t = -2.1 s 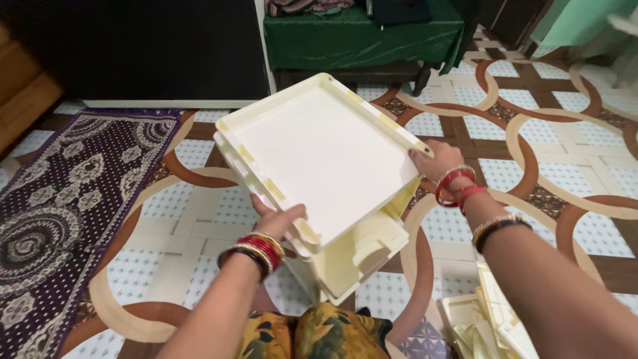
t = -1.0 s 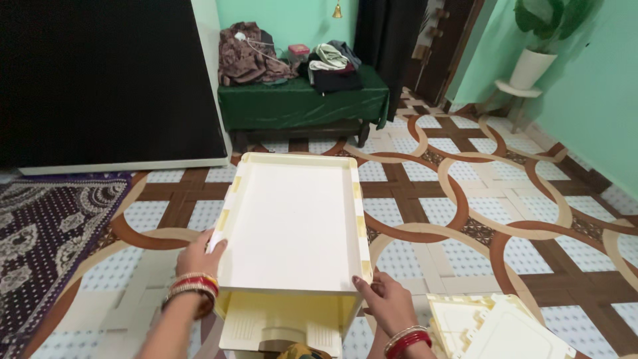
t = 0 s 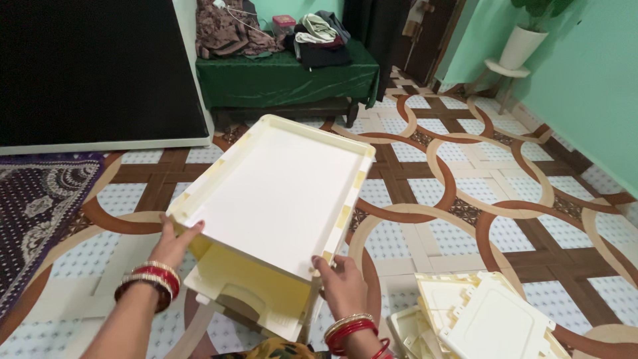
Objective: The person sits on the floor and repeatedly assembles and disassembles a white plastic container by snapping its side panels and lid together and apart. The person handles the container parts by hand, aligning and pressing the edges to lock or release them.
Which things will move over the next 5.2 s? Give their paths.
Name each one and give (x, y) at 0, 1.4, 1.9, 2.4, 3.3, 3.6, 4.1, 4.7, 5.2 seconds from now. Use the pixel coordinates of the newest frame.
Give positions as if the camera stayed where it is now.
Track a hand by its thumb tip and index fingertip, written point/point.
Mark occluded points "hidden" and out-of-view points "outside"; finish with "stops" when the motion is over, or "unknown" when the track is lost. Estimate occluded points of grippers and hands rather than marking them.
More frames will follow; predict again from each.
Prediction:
white plastic container body: (264, 274) (296, 260) (298, 259) (297, 258) (304, 284) (299, 292) (305, 294) (305, 290) (312, 283)
white plastic tray-like lid: (279, 194) (285, 189) (288, 186) (287, 187) (294, 195) (296, 196) (298, 198) (300, 195) (303, 190)
ribbed white door panel with handle: (247, 291) (222, 270) (222, 267) (217, 267) (201, 266) (199, 267) (199, 274) (202, 280) (203, 277)
left hand: (205, 220)/(157, 210) (280, 262)/(280, 269) (282, 257)/(280, 270) (277, 258)/(277, 267) (223, 266)/(228, 257) (247, 304)/(236, 286) (257, 297)/(243, 291) (259, 292)/(247, 290) (264, 283)/(249, 285)
right hand: (315, 259)/(331, 260) (309, 279)/(319, 265) (310, 275)/(321, 263) (307, 278)/(316, 269) (264, 285)/(267, 261) (266, 283)/(269, 260) (270, 286)/(273, 262) (272, 284)/(275, 260) (282, 274)/(278, 251)

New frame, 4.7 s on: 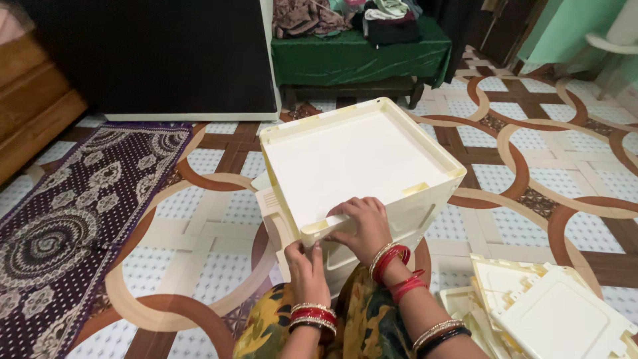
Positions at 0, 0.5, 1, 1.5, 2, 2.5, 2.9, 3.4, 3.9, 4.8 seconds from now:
white plastic container body: (359, 237) (367, 231) (361, 228) (358, 229) (359, 233) (359, 229) (360, 228) (343, 211) stops
white plastic tray-like lid: (359, 162) (360, 161) (358, 156) (359, 155) (366, 157) (363, 153) (364, 151) (367, 157) (378, 146) (577, 192)
ribbed white door panel with handle: (274, 217) (276, 214) (278, 216) (288, 213) stops
left hand: (316, 243)/(305, 242) (321, 237)/(307, 238) (326, 229)/(314, 218) (326, 212)/(323, 216) (330, 214)/(326, 219) (327, 210)/(323, 212) (330, 198)/(323, 203) (328, 205)/(325, 202) (342, 211)/(330, 193) (520, 255)/(480, 207)
right hand: (328, 237)/(332, 216) (337, 230)/(335, 209) (346, 220)/(337, 197) (431, 194)/(432, 178) (473, 191)/(468, 182) (472, 188)/(469, 179) (475, 192)/(474, 184) (463, 173)/(452, 189) (459, 178)/(458, 181) (539, 265)/(518, 265)

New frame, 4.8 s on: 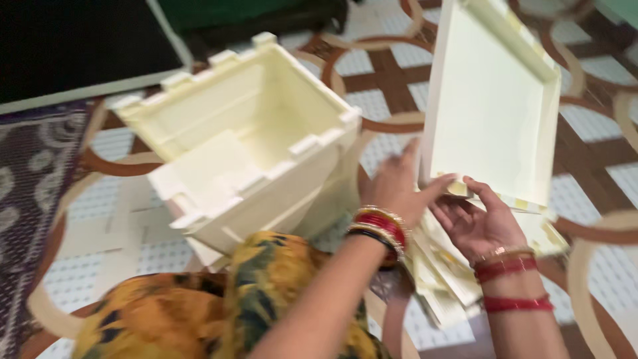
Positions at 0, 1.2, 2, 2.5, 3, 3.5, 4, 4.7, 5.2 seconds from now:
white plastic container body: (254, 165) (254, 165) (254, 163) (263, 160) (269, 143) (243, 127) (244, 129) (211, 151) (231, 150)
white plastic tray-like lid: (493, 105) (512, 250) (454, 214) stops
ribbed white door panel with handle: (204, 179) (204, 179) (204, 179) (204, 179) (243, 187) (240, 179) (242, 179) (252, 209) (271, 206)
plain white plastic panel: (304, 100) (304, 100) (304, 100) (304, 100) (296, 86) (275, 62) (275, 65) (204, 93) (209, 91)
left hand: (447, 181)/(406, 138) (376, 221)/(368, 185) (245, 155)/(214, 113) (155, 146)/(111, 105) (194, 133)/(169, 104) (177, 102)/(166, 103) (175, 114)/(164, 112) (193, 199)/(178, 201) (192, 198)/(185, 189)
right hand: (470, 183)/(453, 187) (467, 275)/(460, 280) (313, 130)/(359, 141) (294, 167)/(353, 159) (336, 134)/(366, 105) (327, 109)/(347, 82) (310, 156)/(340, 116) (333, 141)/(338, 104) (286, 205)/(319, 171)

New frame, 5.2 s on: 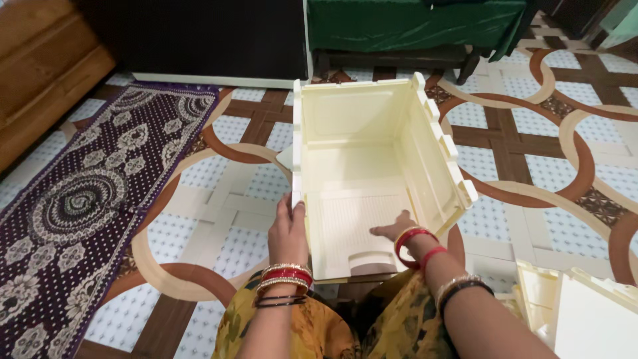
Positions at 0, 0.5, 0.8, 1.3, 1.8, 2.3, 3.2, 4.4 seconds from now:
white plastic container body: (369, 175) (368, 174) (368, 172) (369, 171) (370, 169) (369, 166) (352, 178) (339, 176)
ribbed white door panel with handle: (357, 231) (361, 235) (366, 235) (370, 235) (367, 209) (368, 198) (527, 141) outside
left hand: (301, 202)/(293, 191) (308, 203)/(300, 195) (312, 203)/(303, 197) (316, 202)/(304, 199) (313, 204)/(308, 194) (316, 205)/(308, 191) (292, 198)/(286, 194) (273, 196)/(273, 195)
right hand: (366, 234)/(405, 210) (382, 245)/(415, 233) (389, 247)/(429, 237) (403, 242)/(439, 268) (397, 226)/(397, 246) (386, 217)/(382, 219) (515, 202)/(516, 195) (543, 333)/(535, 334)

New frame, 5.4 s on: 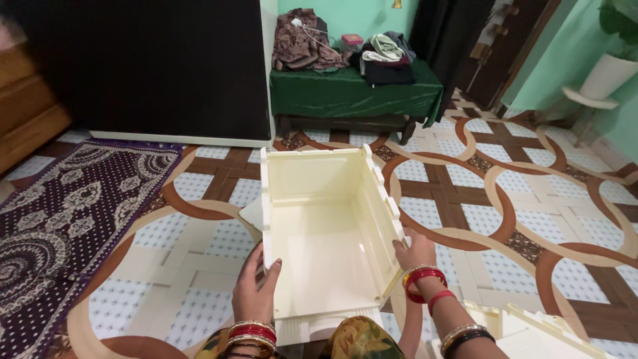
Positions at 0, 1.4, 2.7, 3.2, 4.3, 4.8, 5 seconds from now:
plain white plastic panel: (314, 177) (320, 182) (316, 182) (283, 182) (254, 211) (271, 233) (267, 241)
left hand: (278, 262)/(262, 244) (278, 236)/(257, 227) (260, 235)/(246, 228) (279, 253)/(238, 241) (334, 270)/(316, 255) (289, 249)/(291, 242) (297, 272)/(293, 253)
right hand: (395, 242)/(400, 231) (387, 234)/(404, 199) (388, 258)/(410, 222) (405, 233)/(398, 199) (383, 255)/(368, 249) (397, 271)/(381, 241) (348, 300)/(327, 277)

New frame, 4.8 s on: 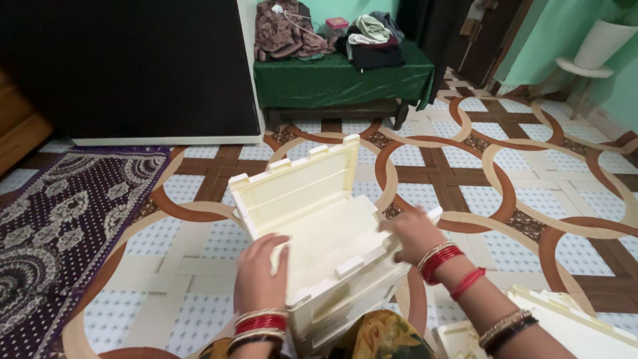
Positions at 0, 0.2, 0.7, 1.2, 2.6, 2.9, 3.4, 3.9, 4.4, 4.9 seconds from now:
white plastic container body: (324, 239) (326, 239) (337, 240) (335, 240) (326, 244) (323, 249) (324, 246) (332, 245) (317, 238) (301, 232)
plain white plastic panel: (261, 234) (261, 242) (266, 245) (266, 245) (269, 258) (270, 265) (239, 276) (176, 210) (411, 191) (523, 333)
left hand: (285, 248)/(286, 241) (295, 271)/(290, 251) (295, 276)/(292, 248) (299, 273)/(295, 246) (258, 227)/(239, 218) (251, 220)/(244, 222) (211, 226)/(195, 227) (106, 172)/(105, 171) (308, 161)/(295, 161) (301, 269)/(276, 255)
right hand: (398, 261)/(380, 231) (350, 295)/(327, 273) (358, 291)/(334, 285) (361, 290)/(337, 283) (269, 196)/(262, 159) (262, 196)/(252, 166) (267, 194)/(259, 173) (282, 203)/(286, 177) (500, 236)/(478, 230) outside

